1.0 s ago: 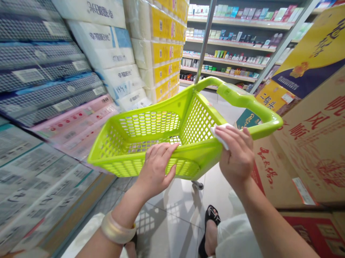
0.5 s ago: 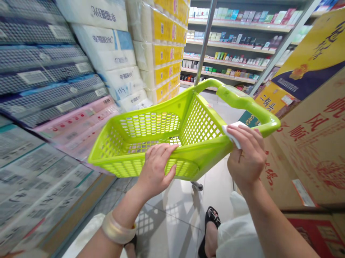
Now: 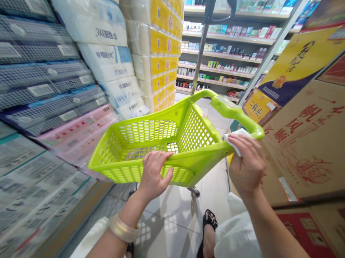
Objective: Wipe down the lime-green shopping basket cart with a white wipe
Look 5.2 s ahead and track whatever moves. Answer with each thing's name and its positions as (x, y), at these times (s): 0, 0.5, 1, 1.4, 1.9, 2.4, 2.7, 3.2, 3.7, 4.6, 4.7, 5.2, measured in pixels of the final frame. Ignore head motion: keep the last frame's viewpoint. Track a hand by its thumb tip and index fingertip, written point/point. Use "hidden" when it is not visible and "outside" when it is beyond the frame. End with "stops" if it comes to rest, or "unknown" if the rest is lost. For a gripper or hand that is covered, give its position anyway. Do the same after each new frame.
lime-green shopping basket cart: (172, 143) (177, 149) (176, 161) (171, 165) (165, 182) (167, 186) (165, 186) (167, 180) (172, 177) (170, 164) (171, 164) (170, 168)
white wipe: (236, 140) (272, 165) (251, 232) (267, 248) outside outside outside (267, 235) (229, 243) (229, 192) (232, 186) (182, 177)
left hand: (171, 167)/(174, 156) (162, 166)/(162, 165) (223, 229)/(214, 184) (207, 240)/(208, 211) outside/(190, 248) outside/(185, 230) outside/(186, 248) outside/(182, 237) (146, 251)/(162, 234) (194, 241)/(172, 220) (194, 237)/(170, 217) (187, 248)/(163, 224)
right hand: (236, 149)/(225, 139) (274, 172)/(261, 162) (260, 237)/(238, 230) (271, 257)/(255, 253) unknown

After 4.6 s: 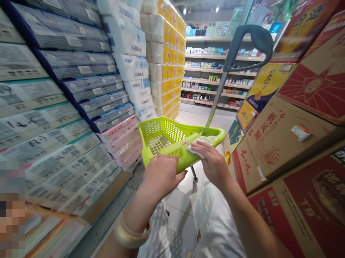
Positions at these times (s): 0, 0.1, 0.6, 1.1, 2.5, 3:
white wipe: (197, 148) (199, 146) (180, 147) (185, 149) (199, 152) (190, 148)
left hand: (185, 171)/(176, 167) (185, 170)/(175, 166) (182, 173)/(172, 169) (176, 175)/(167, 170) stops
right hand: (198, 155)/(187, 151) (198, 151)/(187, 148) (187, 145)/(179, 148) (190, 148)/(181, 148) (200, 161)/(190, 153) (192, 154)/(181, 149)

